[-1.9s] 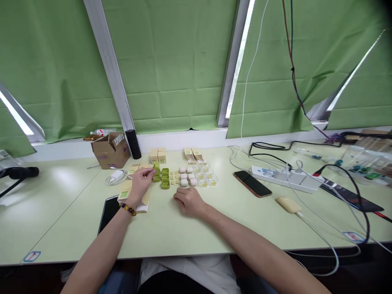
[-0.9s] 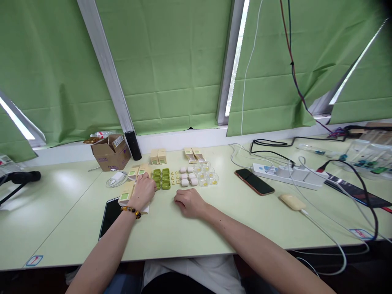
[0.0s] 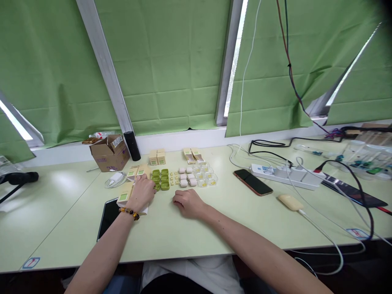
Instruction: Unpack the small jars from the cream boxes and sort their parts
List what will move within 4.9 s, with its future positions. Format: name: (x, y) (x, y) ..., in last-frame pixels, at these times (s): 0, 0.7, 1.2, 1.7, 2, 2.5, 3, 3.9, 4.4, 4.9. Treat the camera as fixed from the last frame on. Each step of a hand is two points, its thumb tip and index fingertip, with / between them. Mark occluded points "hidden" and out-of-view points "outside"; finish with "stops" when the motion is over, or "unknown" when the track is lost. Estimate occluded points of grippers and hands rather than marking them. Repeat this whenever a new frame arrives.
cream box with green label: (161, 159) (161, 159) (161, 159) (161, 159) (161, 159) (161, 159) (162, 160) (176, 183) stops
left hand: (155, 188)/(152, 193) (155, 187)/(156, 192) (156, 186)/(156, 192) (149, 166)/(151, 167) (154, 157)/(155, 151) (158, 162)/(158, 152) (159, 162)/(161, 157) (171, 173)/(164, 169) (168, 182)/(169, 178) (171, 186)/(178, 182)
right hand: (177, 202)/(176, 204) (177, 202)/(176, 204) (177, 202)/(176, 204) (177, 202)/(176, 205) (176, 203)/(176, 204) (177, 203)/(176, 205) (176, 203)/(176, 205) (183, 191)/(187, 169) (180, 196)/(180, 174) (179, 196)/(183, 174)

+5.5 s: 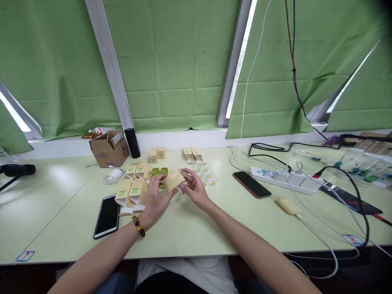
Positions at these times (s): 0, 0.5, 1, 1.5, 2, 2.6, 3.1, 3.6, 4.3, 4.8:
cream box with green label: (174, 180) (176, 189) (175, 196) (175, 195) (176, 197) (178, 185) (176, 187) (176, 188) (177, 183) (173, 186)
left hand: (176, 189)/(167, 177) (165, 183)/(166, 180) (168, 194)/(174, 183) (165, 195)/(171, 182) (165, 195)/(170, 179) (174, 198)/(173, 177) (168, 192)/(177, 179) (169, 192)/(178, 180) (173, 191)/(174, 182) (172, 190)/(174, 173)
right hand: (180, 185)/(182, 171) (180, 193)/(180, 174) (184, 198)/(175, 180) (187, 194)/(176, 180) (186, 192)/(177, 180) (176, 192)/(178, 174) (177, 192)/(177, 174) (177, 197)/(177, 173) (193, 176)/(187, 172) (183, 187)/(178, 186)

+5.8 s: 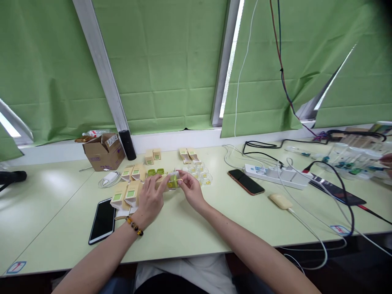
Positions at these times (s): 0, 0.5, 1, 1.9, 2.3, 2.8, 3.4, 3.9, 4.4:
cream box with green label: (160, 186) (155, 176) (162, 175) (168, 180) (167, 178) (165, 175) (172, 178) stops
small green jar with white cap: (173, 181) (176, 189) (176, 196) stops
clear plastic jar cover: (173, 183) (176, 192) (175, 200) stops
left hand: (158, 188)/(169, 175) (157, 181)/(151, 166) (156, 177)/(155, 169) (160, 178)/(162, 172) (164, 182)/(161, 171) (157, 178)/(161, 173) (166, 192)/(163, 177) (166, 190)/(161, 176) (166, 190)/(159, 177)
right hand: (177, 179)/(181, 183) (177, 184)/(180, 186) (178, 193)/(177, 193) (173, 189)/(173, 174) (172, 187)/(177, 172) (174, 186)/(176, 172) (178, 186)/(177, 175) (175, 185)/(177, 172) (171, 189)/(176, 174)

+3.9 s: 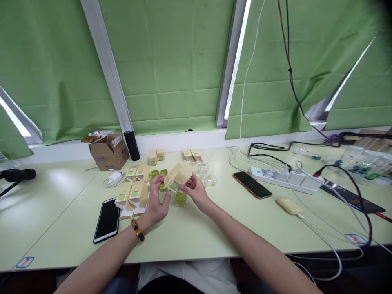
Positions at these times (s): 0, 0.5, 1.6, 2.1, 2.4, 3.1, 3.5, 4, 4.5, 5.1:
cream box with green label: (176, 178) (176, 180) (178, 181) (179, 182) (180, 181) (177, 177) (177, 176) (177, 177) (171, 188) (176, 193)
left hand: (170, 191)/(165, 177) (170, 191)/(163, 178) (167, 190)/(168, 180) (172, 191)/(167, 178) (170, 189)/(169, 179) (166, 182)/(165, 188) (163, 181)/(164, 187) (165, 182)/(164, 183) (166, 186)/(162, 175) (165, 188)/(166, 186)
right hand: (179, 187)/(181, 173) (175, 190)/(181, 175) (181, 181)/(178, 177) (183, 179)/(177, 179) (183, 178)/(179, 177) (181, 182)/(178, 183) (183, 179)/(180, 181) (183, 180)/(179, 181) (189, 185)/(180, 179) (186, 186)/(185, 178)

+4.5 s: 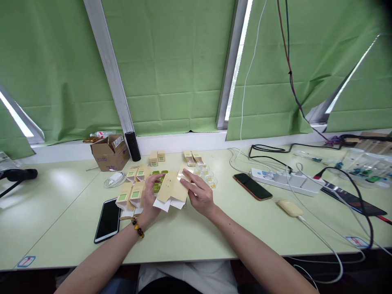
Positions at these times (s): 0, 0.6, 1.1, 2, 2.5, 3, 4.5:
cream box with green label: (172, 189) (176, 194) (181, 175) (177, 158) stops
left hand: (167, 186)/(163, 176) (166, 189)/(167, 187) (172, 183)/(171, 190) (176, 155)/(172, 161) (174, 168)/(174, 163) (184, 168)/(182, 164) (173, 203)/(179, 190)
right hand: (190, 186)/(181, 180) (187, 187)/(185, 179) (183, 179)/(186, 184) (187, 178)/(186, 183) (185, 182)/(183, 185) (184, 184)/(182, 186) (187, 208)/(181, 194)

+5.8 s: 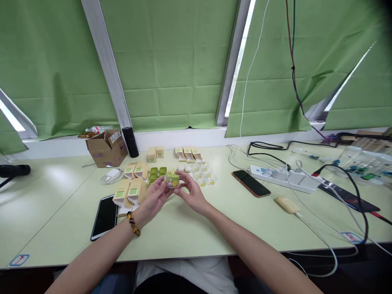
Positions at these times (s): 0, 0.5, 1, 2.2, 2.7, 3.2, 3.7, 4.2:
small green jar with white cap: (173, 180) (169, 179) (176, 186) (171, 186) (162, 179) stops
clear plastic jar cover: (173, 182) (168, 181) (174, 186) (174, 188) (182, 178) (196, 167) (216, 187) (212, 186)
left hand: (166, 181)/(169, 177) (164, 187)/(165, 179) (170, 191)/(170, 180) (168, 182)/(167, 185) (159, 177)/(158, 179) stops
right hand: (174, 189)/(175, 173) (174, 190)/(175, 175) (174, 193)/(173, 178) (170, 193)/(176, 182) (182, 182)/(186, 170) (197, 170)/(199, 172) (213, 190)/(221, 193) (210, 193)/(218, 188)

